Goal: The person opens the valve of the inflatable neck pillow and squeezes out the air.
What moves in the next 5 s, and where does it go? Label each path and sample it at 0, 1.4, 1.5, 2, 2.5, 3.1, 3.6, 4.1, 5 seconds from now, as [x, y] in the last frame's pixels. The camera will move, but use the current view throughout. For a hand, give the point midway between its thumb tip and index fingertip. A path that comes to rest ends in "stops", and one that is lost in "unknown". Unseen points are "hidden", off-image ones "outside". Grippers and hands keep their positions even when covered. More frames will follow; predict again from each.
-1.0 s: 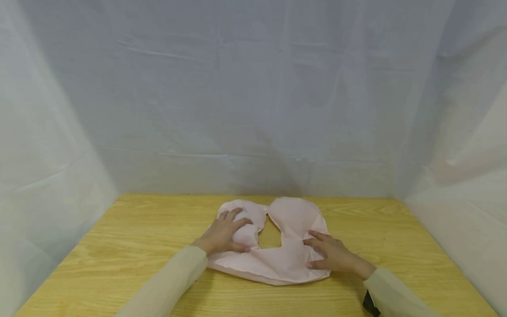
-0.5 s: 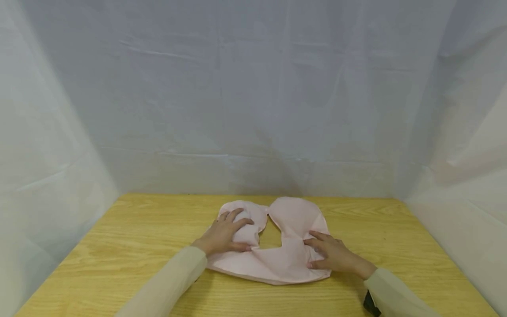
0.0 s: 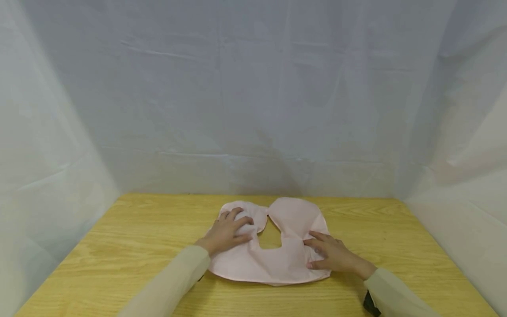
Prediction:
left hand: [246, 227] [250, 232] [250, 233] [252, 236] [245, 250] [247, 247] [247, 241] [248, 240] [248, 244]

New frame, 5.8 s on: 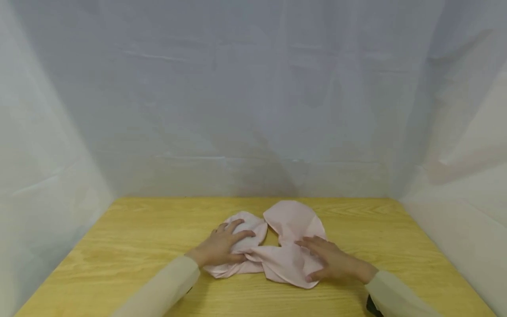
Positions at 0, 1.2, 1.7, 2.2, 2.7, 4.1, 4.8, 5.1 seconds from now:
left hand: [245, 242] [239, 243] [241, 242] [249, 239] [251, 238] [251, 236] [254, 241] [256, 241]

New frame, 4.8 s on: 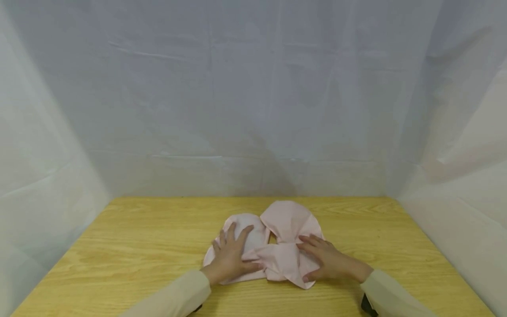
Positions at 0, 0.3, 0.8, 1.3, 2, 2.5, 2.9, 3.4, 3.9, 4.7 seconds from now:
left hand: [252, 241] [253, 241] [256, 240] [260, 233] [259, 237] [260, 239] [267, 242] [267, 250] [265, 246] [270, 247]

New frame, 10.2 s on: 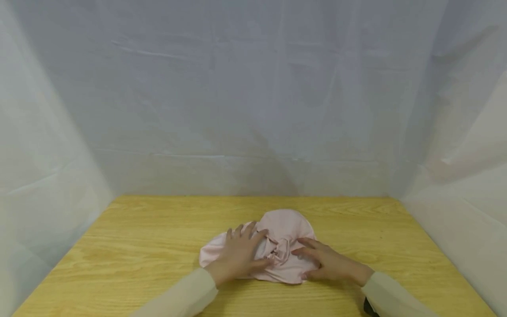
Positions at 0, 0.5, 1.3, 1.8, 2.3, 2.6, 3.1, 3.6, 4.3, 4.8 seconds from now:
left hand: [263, 242] [241, 241] [254, 237] [266, 243] [269, 245] [267, 241] [269, 235] [272, 243] stops

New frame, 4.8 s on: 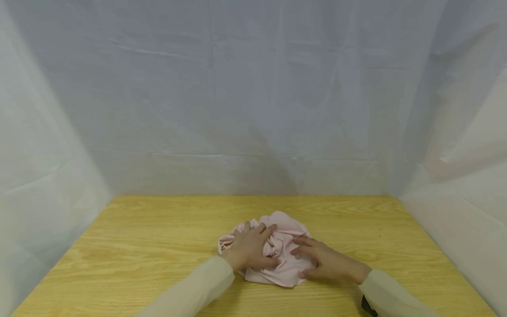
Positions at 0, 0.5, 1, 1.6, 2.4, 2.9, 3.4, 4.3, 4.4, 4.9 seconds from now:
right hand: [288, 260] [288, 258] [286, 252] [283, 249] [284, 252] [283, 252] [283, 255] [284, 256] [284, 254] [282, 249]

